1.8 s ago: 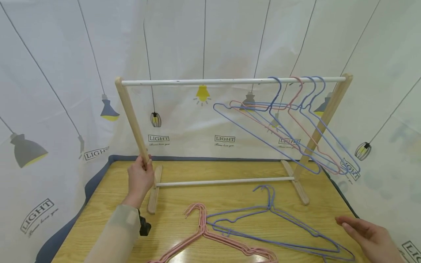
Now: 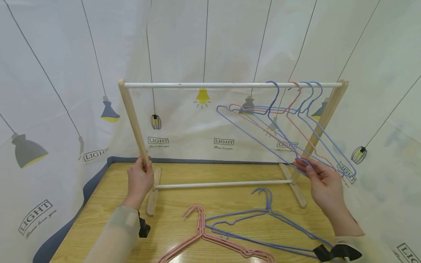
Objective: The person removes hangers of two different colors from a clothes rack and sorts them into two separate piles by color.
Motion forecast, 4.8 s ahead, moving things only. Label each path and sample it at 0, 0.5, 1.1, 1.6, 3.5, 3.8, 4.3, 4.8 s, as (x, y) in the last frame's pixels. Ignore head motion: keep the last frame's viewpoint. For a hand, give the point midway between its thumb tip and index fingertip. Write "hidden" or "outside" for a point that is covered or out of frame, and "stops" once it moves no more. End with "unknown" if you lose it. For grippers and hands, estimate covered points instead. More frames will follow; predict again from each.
blue notched wire hanger: (269, 131) (272, 123) (279, 128) (274, 151) (271, 228) stops
right hand: (299, 159) (308, 152) (321, 161) (324, 182) (317, 229) (321, 216) (330, 181) (309, 174)

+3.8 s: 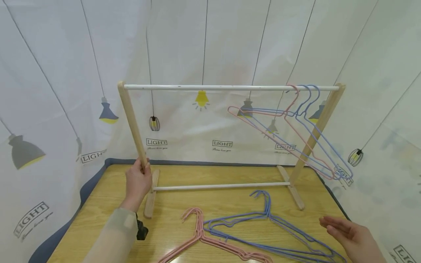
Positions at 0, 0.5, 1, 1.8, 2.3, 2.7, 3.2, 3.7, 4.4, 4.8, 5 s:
pink wire hanger: (285, 133) (285, 133) (277, 134) (277, 136) (278, 131) (249, 156) (220, 208) (206, 237) (206, 246) stops
right hand: (319, 217) (327, 183) (307, 176) (319, 164) (324, 165) (305, 181) (277, 209) (265, 227) (260, 224) (292, 194) (319, 183)

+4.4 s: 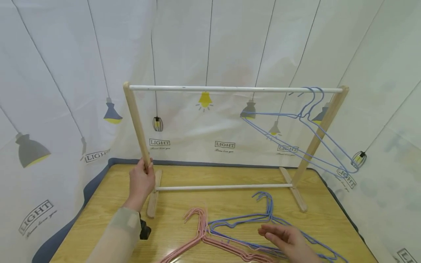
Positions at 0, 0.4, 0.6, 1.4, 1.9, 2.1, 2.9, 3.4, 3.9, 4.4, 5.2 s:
light blue wire hanger: (298, 135) (298, 135) (298, 135) (298, 135) (296, 136) (295, 137) (287, 138) (297, 126) (302, 136) (284, 170) (268, 212)
right hand: (262, 225) (295, 196) (322, 185) (339, 168) (339, 167) (330, 167) (325, 160) (337, 156) (348, 167) (332, 196) (317, 224)

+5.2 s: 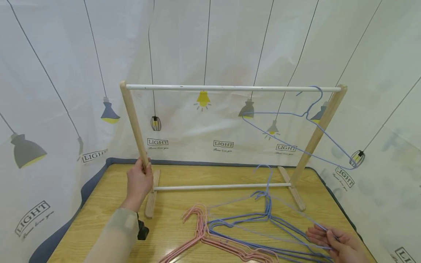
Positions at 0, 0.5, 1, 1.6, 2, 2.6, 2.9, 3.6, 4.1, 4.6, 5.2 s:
light blue wire hanger: (266, 212) (267, 224) (269, 230) (269, 230) (269, 230) (269, 230) (269, 230) (269, 230) (269, 230) (269, 230) hidden
light blue wire hanger: (305, 131) (305, 131) (305, 131) (305, 131) (304, 134) (301, 136) (302, 136) (317, 127) (290, 155) (275, 184) (266, 212)
right hand: (315, 223) (312, 230) (316, 222) (346, 179) (342, 164) (326, 159) (326, 158) (344, 154) (334, 177) (323, 197) (314, 218)

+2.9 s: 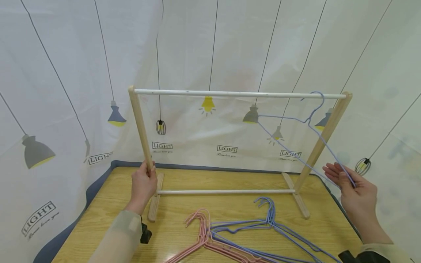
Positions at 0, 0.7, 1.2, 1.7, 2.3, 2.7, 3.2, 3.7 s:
light blue wire hanger: (307, 142) (322, 133) (295, 160) (280, 189) (270, 218) (270, 228) (272, 236) (272, 236)
right hand: (330, 164) (349, 161) (339, 183) (329, 204) (319, 225) (313, 227) (314, 227) unknown

